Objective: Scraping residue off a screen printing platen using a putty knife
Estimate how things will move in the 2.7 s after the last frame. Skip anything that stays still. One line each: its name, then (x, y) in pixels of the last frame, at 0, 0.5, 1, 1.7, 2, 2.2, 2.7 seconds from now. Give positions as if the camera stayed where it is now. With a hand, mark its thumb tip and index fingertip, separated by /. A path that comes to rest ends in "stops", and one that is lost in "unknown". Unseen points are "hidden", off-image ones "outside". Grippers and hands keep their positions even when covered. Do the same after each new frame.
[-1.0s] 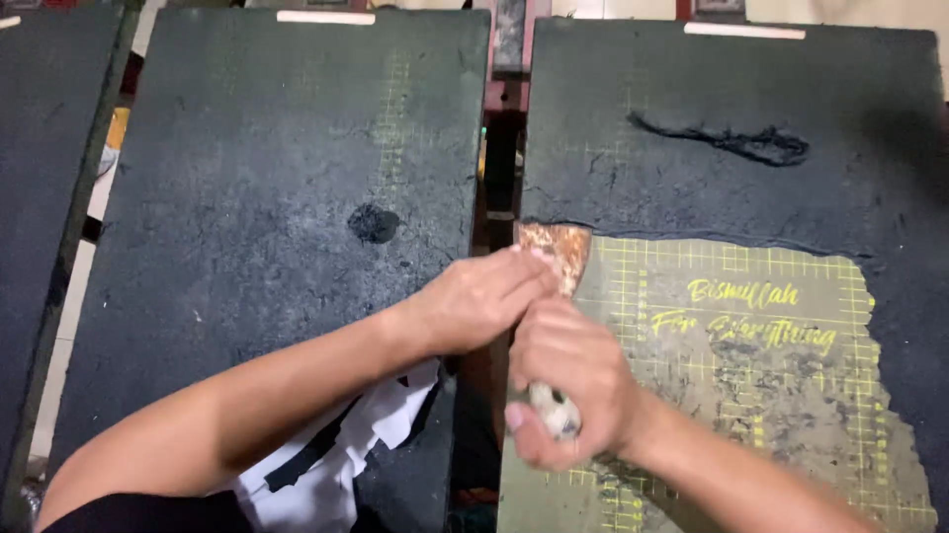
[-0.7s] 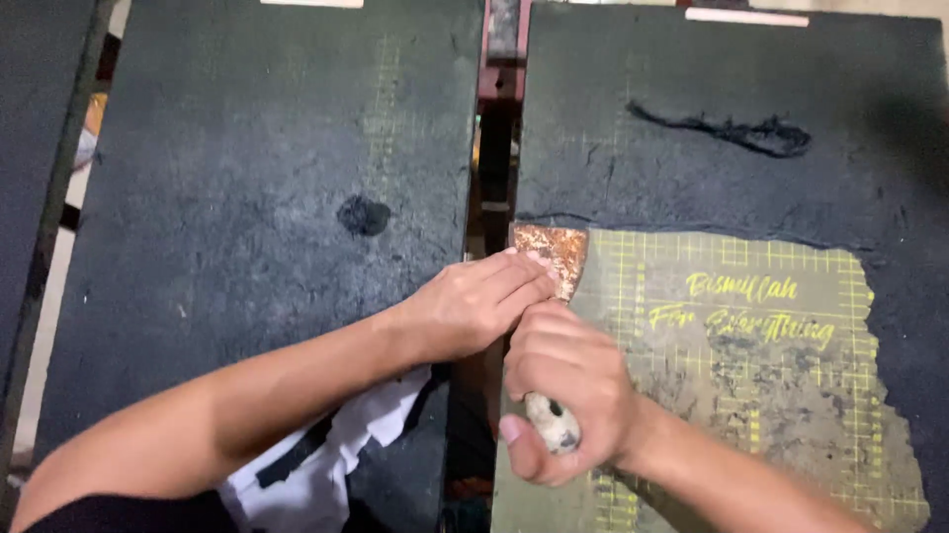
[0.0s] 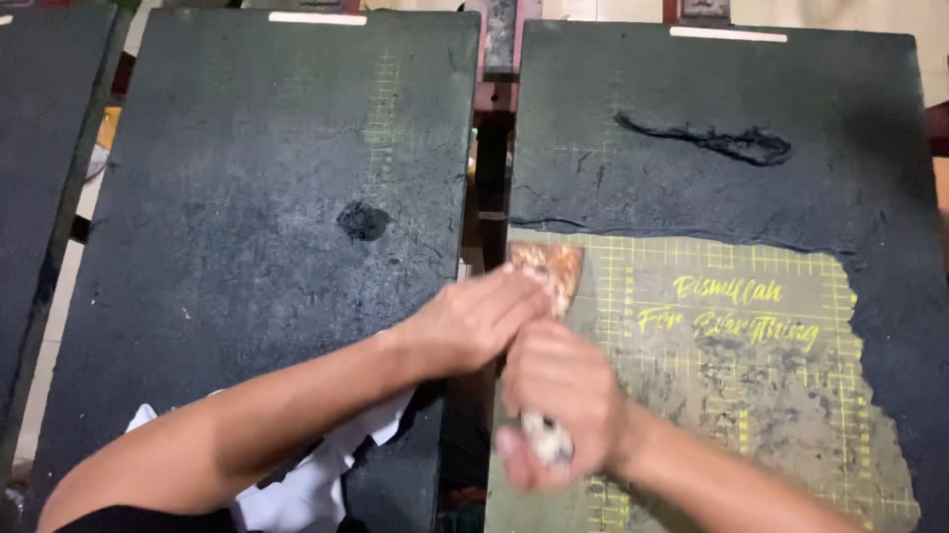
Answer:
rusty putty knife with pale handle: (546, 315) (541, 309) (544, 316) (546, 293) (547, 295) (550, 285) (555, 326)
left hand: (539, 305)/(547, 291) (534, 298)/(541, 289) (537, 305)/(544, 293) (540, 287)/(549, 276) (538, 281)/(546, 272) (541, 272)/(550, 263) (509, 330)/(558, 288)
right hand: (499, 416)/(512, 408) (501, 415)/(513, 407) (494, 417)/(507, 410) (499, 402)/(513, 390) (502, 400)/(517, 389) (504, 401)/(521, 383) (507, 474)/(515, 437)

